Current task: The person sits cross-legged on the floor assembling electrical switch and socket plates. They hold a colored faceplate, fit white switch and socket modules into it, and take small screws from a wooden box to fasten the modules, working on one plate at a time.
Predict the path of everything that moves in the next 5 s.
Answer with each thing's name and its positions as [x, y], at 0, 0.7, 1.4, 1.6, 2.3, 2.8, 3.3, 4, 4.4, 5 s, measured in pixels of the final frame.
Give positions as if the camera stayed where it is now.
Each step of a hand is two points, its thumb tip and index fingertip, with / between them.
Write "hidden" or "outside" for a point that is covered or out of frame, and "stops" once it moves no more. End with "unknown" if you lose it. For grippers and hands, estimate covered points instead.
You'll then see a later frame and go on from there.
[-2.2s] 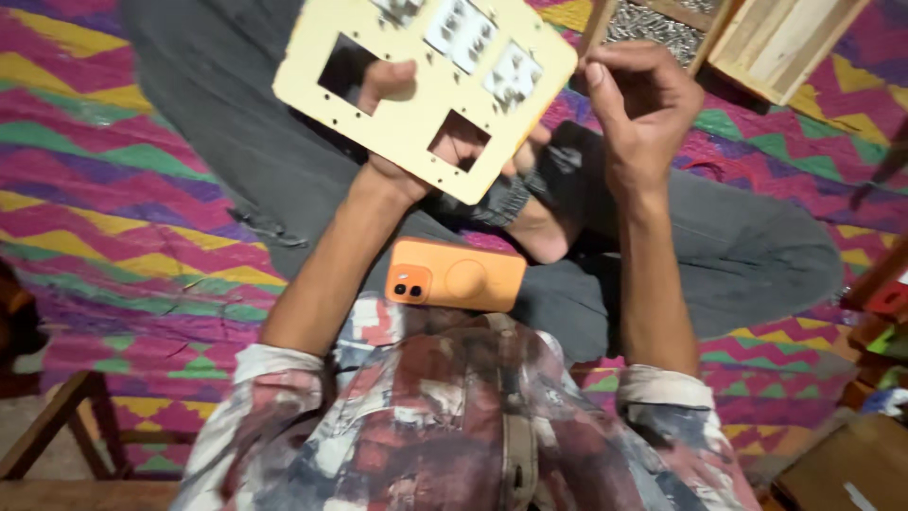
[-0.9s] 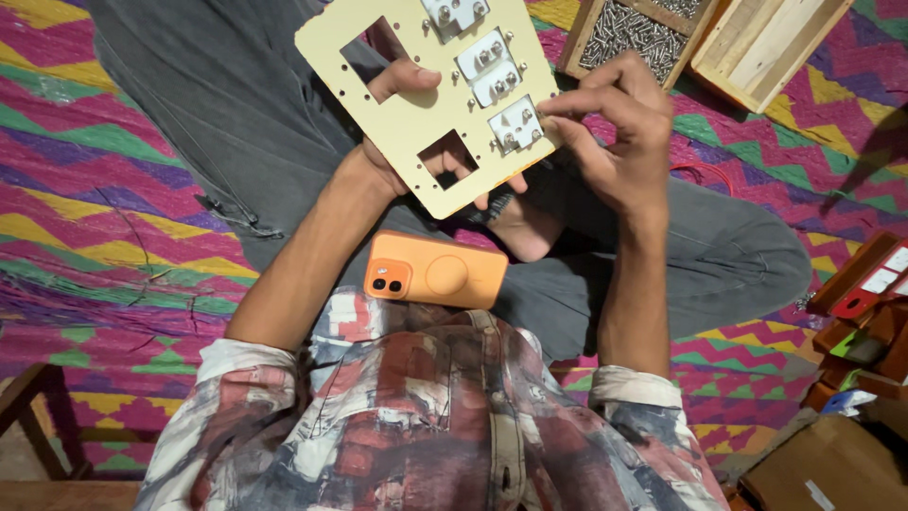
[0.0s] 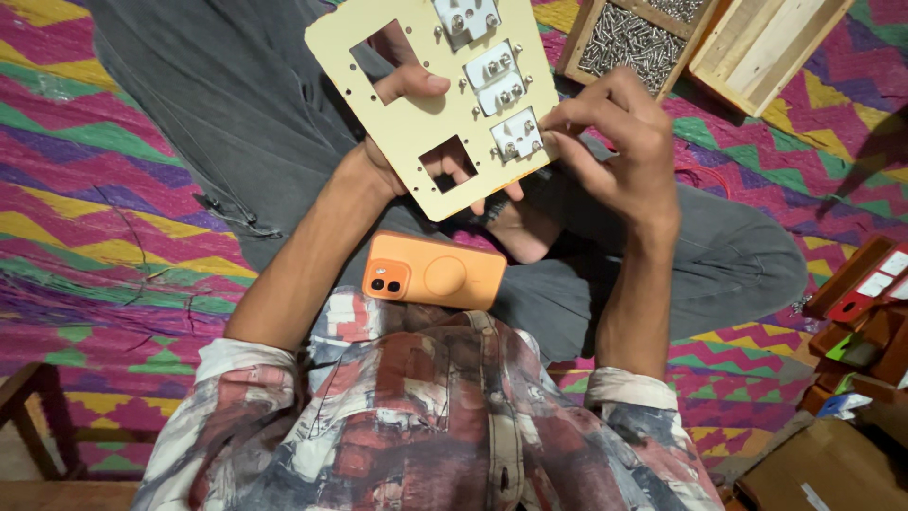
blue and cream switch faceplate: [433, 94] [432, 93] [431, 71] [436, 74] [434, 70] [433, 62] [430, 57] [426, 55] [418, 48] [407, 37]
left hand: [434, 75]/[522, 129] [429, 76]/[521, 124] [413, 54]/[524, 52] [414, 56]/[524, 57] [415, 51]/[524, 49] [416, 46]/[524, 31] [413, 41]/[528, 24] [411, 35]/[525, 31] [404, 28]/[520, 44] [392, 25]/[509, 57]
right hand: [550, 134]/[553, 114] [544, 132]/[553, 110] [553, 138]/[578, 95] [554, 137]/[579, 107] [555, 122]/[583, 95] [558, 129]/[569, 85] [555, 117]/[573, 80] [550, 117]/[560, 69] [546, 109]/[562, 62] [538, 107]/[558, 61]

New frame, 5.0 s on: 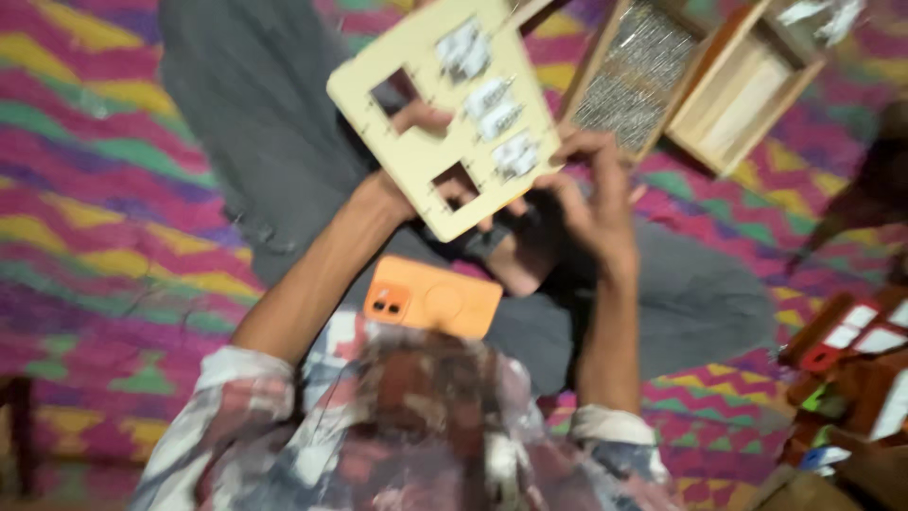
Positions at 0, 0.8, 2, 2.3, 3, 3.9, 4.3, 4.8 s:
blue and cream switch faceplate: [445, 114] [471, 103] [565, 76] [520, 84] [505, 70] [525, 53] [494, 31] [491, 65]
left hand: [439, 107]/[524, 135] [465, 45]/[500, 60] [517, 164]/[524, 122] [512, 159]/[525, 120] [520, 148]/[520, 120] [538, 128]/[534, 94] [529, 99]/[522, 49] [523, 123]/[504, 40]
right hand: [543, 174]/[561, 141] [540, 147]/[540, 93] [579, 138]/[551, 139] [583, 141]/[551, 134] [562, 152]/[541, 148] [568, 138]/[553, 145] [603, 88]/[573, 88] [486, 100]/[489, 68]

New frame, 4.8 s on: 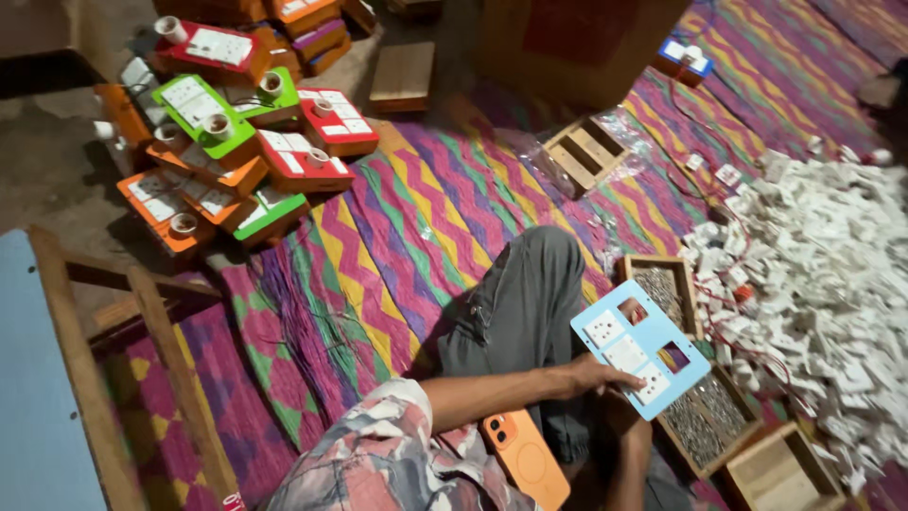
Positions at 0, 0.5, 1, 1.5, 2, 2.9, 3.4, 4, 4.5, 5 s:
blue and cream switch faceplate: [640, 349] [663, 373] [630, 362] [614, 347] [619, 360] [634, 430] [643, 429] [645, 423] [650, 424] [654, 429]
white switch module: hidden hidden hidden hidden hidden hidden hidden [701, 375] [642, 383] [638, 384]
left hand: [650, 384]/[648, 346] [661, 414]/[667, 401] [632, 406]/[631, 388] [622, 399]/[622, 386] [621, 412]/[622, 402] [616, 378]/[626, 401] [623, 378]/[633, 405] [624, 368]/[639, 394] [622, 365]/[637, 388] [632, 394]/[635, 393]
right hand: [604, 380]/[612, 367] [609, 394]/[621, 378] [582, 412]/[596, 391] [682, 439]/[698, 436] [685, 440]/[700, 435] [722, 447]/[680, 447] unknown

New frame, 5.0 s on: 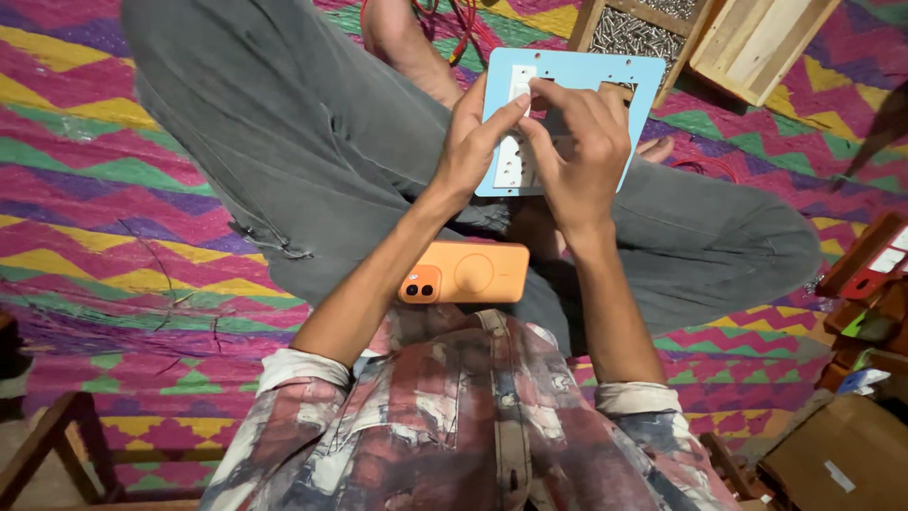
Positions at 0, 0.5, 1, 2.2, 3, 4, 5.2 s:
blue and cream switch faceplate: [570, 122] [559, 124] [559, 125] [563, 125] [570, 128] [555, 125] [604, 129]
white switch module: [521, 89] [513, 92] [513, 92] [522, 94] [527, 96] [513, 92] [548, 90]
small metal screw: hidden hidden hidden [552, 84] [533, 75] hidden hidden
left hand: [522, 99]/[527, 81] [516, 99]/[520, 79] [516, 101]/[519, 82] [525, 102]/[530, 79] [530, 107]/[534, 74] [519, 97]/[516, 68] [540, 181]/[553, 61]
right hand: [519, 119]/[535, 82] [679, 34]/[688, 18] [631, 49]/[638, 35] [573, 81]/[564, 70] [537, 86]/[555, 69] [534, 75]/[583, 18] [682, 106]/[654, 127]

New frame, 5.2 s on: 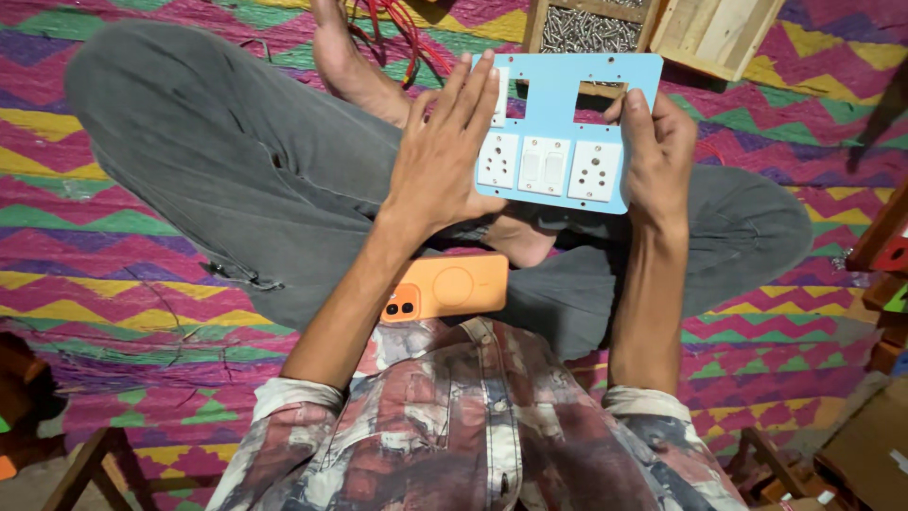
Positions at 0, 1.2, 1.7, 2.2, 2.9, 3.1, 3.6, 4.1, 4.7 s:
blue and cream switch faceplate: [560, 128] [410, 52] [410, 62] [388, 56] [397, 70] stops
white switch module: [498, 97] [464, 111] [467, 106] [451, 105] stops
left hand: [506, 188]/[493, 69] [384, 145]/[466, 78] [368, 132]/[469, 70] [327, 111]/[449, 62] [340, 120]/[427, 79] [343, 119]/[429, 84] [346, 122]/[429, 87] [336, 119]/[419, 68] [334, 120]/[422, 64]
right hand: [637, 94]/[614, 119] outside unknown

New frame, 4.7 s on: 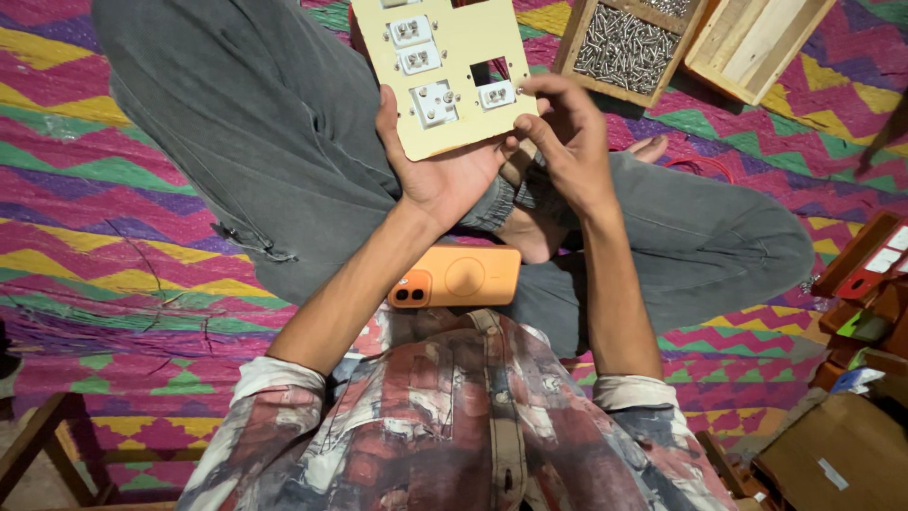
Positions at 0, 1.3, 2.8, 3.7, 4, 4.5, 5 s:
blue and cream switch faceplate: [444, 45] [432, 56] [506, 39] [513, 46] stops
small metal screw: hidden hidden hidden [608, 56] [538, 105] [525, 100] [524, 99]
left hand: [375, 90]/[471, 45] [426, 129]/[488, 66] [501, 96]/[507, 83] [502, 95]/[512, 80] stops
right hand: [516, 116]/[530, 84] [530, 116]/[545, 81] [618, 62]/[634, 46] [613, 61]/[623, 51] [558, 100]/[559, 93] [528, 103]/[538, 91] [529, 103]/[535, 90]

